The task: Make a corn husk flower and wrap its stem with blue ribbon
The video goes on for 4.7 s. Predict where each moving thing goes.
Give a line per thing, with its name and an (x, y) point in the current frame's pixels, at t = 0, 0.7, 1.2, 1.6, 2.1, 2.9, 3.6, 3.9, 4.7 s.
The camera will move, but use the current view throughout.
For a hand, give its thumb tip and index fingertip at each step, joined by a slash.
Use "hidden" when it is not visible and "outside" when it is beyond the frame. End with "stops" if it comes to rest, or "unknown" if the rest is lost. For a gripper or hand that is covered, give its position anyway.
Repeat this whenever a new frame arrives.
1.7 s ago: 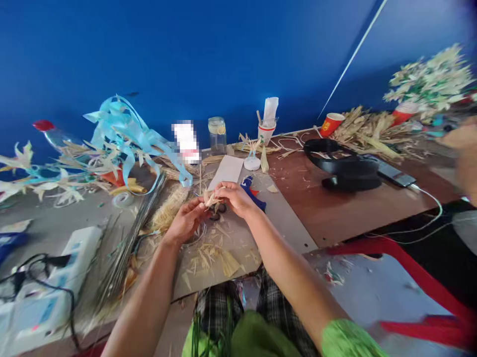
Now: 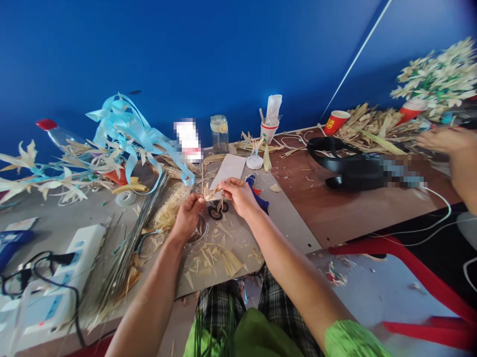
small corn husk flower: (209, 194) (204, 191) (193, 187) (189, 186) (190, 187) (188, 188) (189, 187) (191, 187) hidden
black-handled scissors: (218, 207) (218, 207) (218, 207) (218, 207) (218, 207) (214, 205) (226, 192) (217, 198) (231, 182)
left hand: (205, 198)/(205, 202) (200, 197)/(199, 200) (192, 194)/(192, 199) (188, 193)/(190, 198) stops
right hand: (220, 182)/(222, 189) (227, 176)/(230, 180) (239, 167)/(241, 171) (216, 184)/(221, 196) (223, 200)/(229, 201) (212, 213)/(212, 209) (220, 200)/(214, 191) (208, 205)/(205, 200) (222, 187)/(222, 173)

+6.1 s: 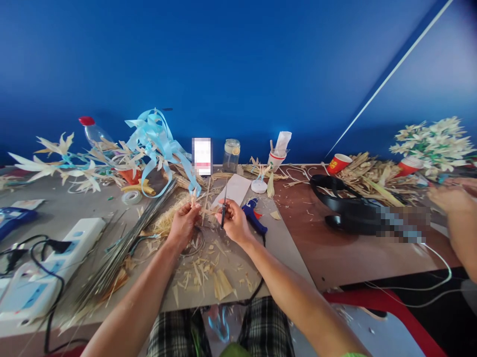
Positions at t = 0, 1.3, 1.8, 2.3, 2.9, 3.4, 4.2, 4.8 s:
small corn husk flower: (201, 206) (207, 206) (208, 205) (212, 209) (215, 206) (213, 208) (211, 207) (201, 201)
black-handled scissors: (224, 209) (221, 211) (227, 208) (233, 205) (230, 204) (234, 205) (234, 204) (240, 199)
left hand: (203, 205)/(200, 210) (210, 210)/(211, 212) (206, 208)/(207, 209) (213, 210)/(215, 215) (221, 216)/(220, 220) (216, 211)/(210, 219) (216, 211)/(212, 220) (204, 206)/(201, 215)
right hand: (215, 215)/(220, 203) (211, 218)/(216, 205) (216, 214)/(222, 202) (223, 206)/(229, 199) (221, 207)/(227, 198) (227, 204)/(233, 196) (223, 205)/(232, 197) (231, 202)/(234, 195)

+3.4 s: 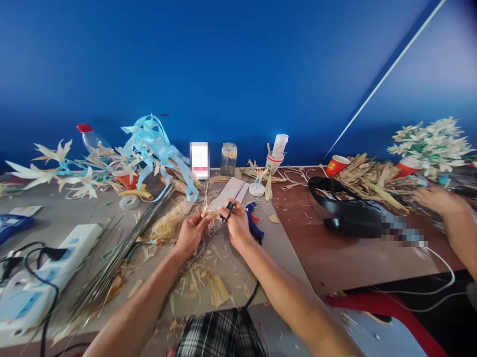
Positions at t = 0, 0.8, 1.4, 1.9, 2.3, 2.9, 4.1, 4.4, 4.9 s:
small corn husk flower: (209, 212) (208, 211) (198, 205) (198, 204) (200, 206) (201, 207) (205, 208) (198, 208) (196, 207)
black-handled scissors: (230, 208) (230, 207) (237, 202) (215, 217) (210, 223) (213, 220) (218, 214) (217, 213) (215, 217)
left hand: (212, 215)/(207, 223) (213, 215)/(208, 224) (201, 210)/(198, 219) (198, 208)/(197, 217) (201, 209)/(202, 217) (203, 210)/(207, 214) (207, 212)/(209, 215) (200, 209)/(198, 215) (200, 208)/(197, 216)
right hand: (224, 207)/(230, 199) (220, 209)/(228, 200) (227, 206)/(231, 199) (206, 227)/(208, 215) (201, 232)/(202, 219) (203, 227)/(204, 216) (209, 222)/(213, 211) stops

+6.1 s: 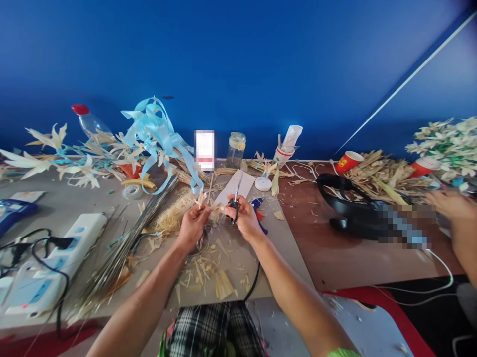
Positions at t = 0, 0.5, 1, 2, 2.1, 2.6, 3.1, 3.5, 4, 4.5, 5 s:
small corn husk flower: (206, 204) (200, 202) (207, 207) (193, 199) (195, 199) (209, 207) (204, 205) (192, 200) (193, 200) (191, 199) (186, 197)
black-handled scissors: (236, 204) (218, 220) (219, 220) (231, 210) (237, 206) (235, 206) (230, 209) (222, 221) (221, 223) (220, 223) (224, 221)
left hand: (211, 207)/(209, 212) (203, 202)/(197, 212) (208, 205)/(205, 211) (205, 205)/(202, 209) (207, 205)/(203, 210) (216, 211)/(215, 214) (210, 208)/(208, 212) (201, 202)/(194, 212) (202, 202)/(197, 211) (200, 202)/(196, 210) (198, 201)/(194, 208)
right hand: (225, 210)/(228, 199) (211, 228)/(211, 214) (211, 226)/(212, 213) (222, 215)/(224, 208) (225, 212)/(227, 202) (225, 211)/(230, 201) (220, 215)/(225, 204) (215, 229)/(214, 218) (213, 231)/(213, 224) (212, 231)/(217, 231) (214, 228)/(217, 224)

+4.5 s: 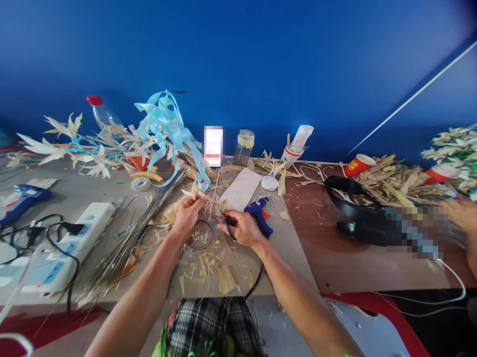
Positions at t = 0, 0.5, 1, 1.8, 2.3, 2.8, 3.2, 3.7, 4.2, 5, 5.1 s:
small corn husk flower: (198, 193) (194, 191) (190, 190) (196, 195) (196, 195) (196, 195) (188, 190) (194, 192) (200, 196) (221, 201) (222, 201)
black-handled scissors: (226, 219) (230, 217) (230, 219) (227, 224) (227, 225) (227, 225) (234, 217) (230, 208) (225, 219) stops
left hand: (207, 197)/(203, 204) (205, 196)/(200, 203) (203, 195)/(194, 206) (206, 199)/(198, 206) (206, 199)/(198, 206) (206, 200)/(198, 207) (200, 194)/(194, 201) (206, 196)/(202, 203) (210, 199)/(207, 209) (221, 207)/(220, 212) (223, 209)/(222, 212)
right hand: (218, 226)/(223, 227) (220, 224)/(222, 220) (224, 231)/(225, 225) (227, 235)/(227, 233) (226, 237)/(228, 234) (225, 238)/(228, 236) (228, 226)/(228, 222) (226, 216)/(231, 201) (230, 202)/(227, 196) (233, 204)/(231, 205) (233, 205)/(230, 205)

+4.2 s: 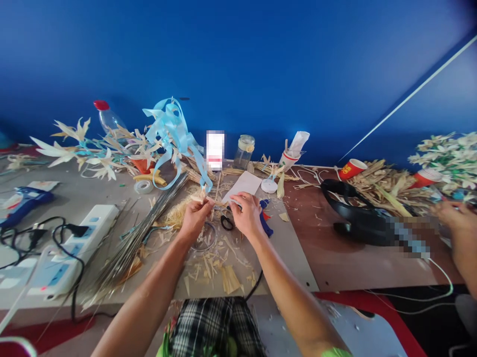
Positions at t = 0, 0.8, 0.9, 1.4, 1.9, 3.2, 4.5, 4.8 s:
small corn husk flower: (204, 197) (226, 202) (227, 202) (229, 203) (229, 205) (229, 211) (222, 202) (224, 203)
left hand: (214, 201)/(212, 210) (225, 208)/(224, 213) (227, 209)/(226, 213) (223, 209)/(225, 206) (224, 209)/(226, 209) (225, 216)/(227, 220) (218, 206)/(215, 203) (221, 209)/(219, 205)
right hand: (233, 203)/(229, 197) (239, 204)/(236, 206) (238, 205)/(235, 205) (242, 203)/(238, 204) (242, 203)/(238, 206) (243, 210)/(241, 212) (245, 207)/(242, 208) (237, 205)/(236, 206)

